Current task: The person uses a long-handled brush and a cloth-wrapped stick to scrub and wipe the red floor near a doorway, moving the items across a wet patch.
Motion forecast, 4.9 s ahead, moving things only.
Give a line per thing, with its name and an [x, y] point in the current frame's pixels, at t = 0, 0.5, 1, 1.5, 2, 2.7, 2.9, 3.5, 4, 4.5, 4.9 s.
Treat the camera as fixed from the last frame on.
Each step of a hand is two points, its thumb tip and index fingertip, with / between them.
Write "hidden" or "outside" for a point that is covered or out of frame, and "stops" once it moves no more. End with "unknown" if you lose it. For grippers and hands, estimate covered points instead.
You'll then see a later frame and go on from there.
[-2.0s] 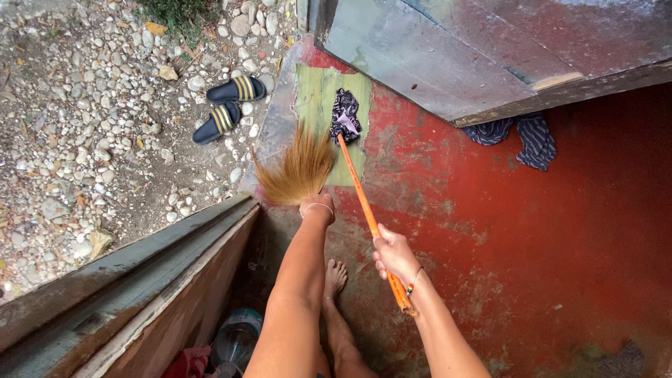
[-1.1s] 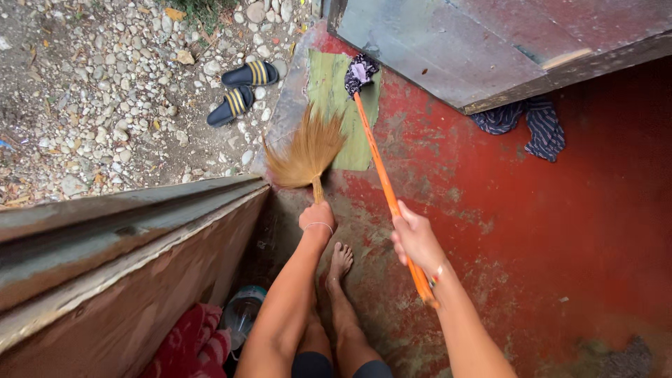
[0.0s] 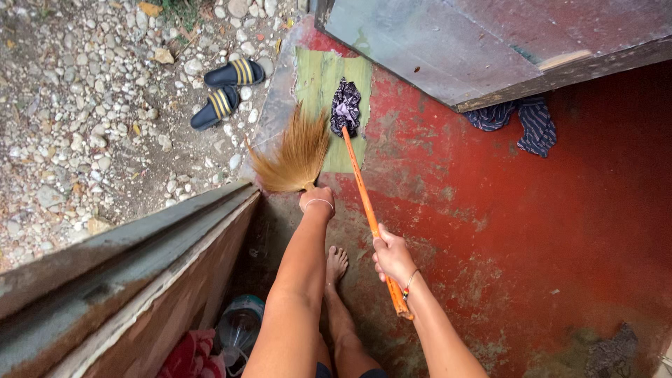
straw broom: [294, 158] [295, 159] [294, 167] [284, 169] [288, 165] [283, 164] [284, 166] [272, 178] stops
orange stick mop with dark patterned cloth: [364, 194] [365, 153] [370, 191] [381, 243] [366, 197] [350, 138] [353, 133] [375, 234] [348, 203] [339, 181] [339, 157]
left hand: [326, 206]/[324, 198] [326, 209]/[324, 202] [310, 236]/[304, 228] [313, 223]/[309, 216] [316, 219]/[312, 210] [318, 222]/[315, 214] [315, 226]/[310, 219] [306, 240]/[300, 233] [316, 228]/[313, 223] [314, 224]/[311, 217] [313, 221]/[309, 211]
right hand: [374, 239]/[379, 222] [371, 185]/[372, 173] [385, 240]/[389, 217] [411, 307]/[412, 279] [379, 236]/[380, 221] [360, 172]/[360, 161] [367, 169]/[370, 154] [407, 308]/[407, 275] [370, 249]/[372, 230] [358, 217]/[358, 200] [364, 187]/[364, 174]

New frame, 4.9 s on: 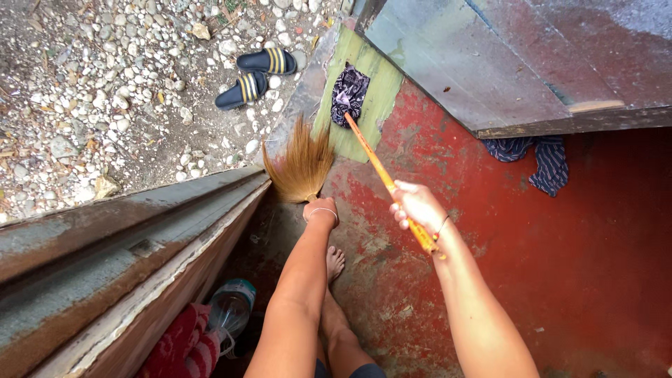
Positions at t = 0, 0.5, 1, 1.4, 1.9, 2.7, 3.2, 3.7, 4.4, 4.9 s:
straw broom: [300, 168] [302, 166] [303, 172] [307, 187] [313, 195] [305, 233] [277, 226] [281, 210] [284, 235] [309, 245]
orange stick mop with dark patterned cloth: [374, 158] [366, 173] [359, 186] [350, 193] [396, 232] [357, 276] [364, 281] [376, 265] [381, 262] [374, 267]
left hand: [330, 216]/[327, 206] [329, 223]/[327, 216] [315, 247]/[308, 236] [311, 250]/[303, 232] [314, 246]/[311, 232] [267, 231]/[276, 234] [236, 195]/[244, 193] [228, 192]/[227, 196] [263, 240]/[258, 232] [244, 228]/[229, 226]
right hand: [395, 192]/[394, 179] [375, 212]/[373, 206] [367, 237]/[367, 220] [361, 248]/[359, 234] [414, 285]/[411, 258] [379, 300]/[376, 300] [392, 314]/[385, 308] [405, 303]/[394, 274] [415, 301]/[405, 271] [403, 307]/[392, 277]

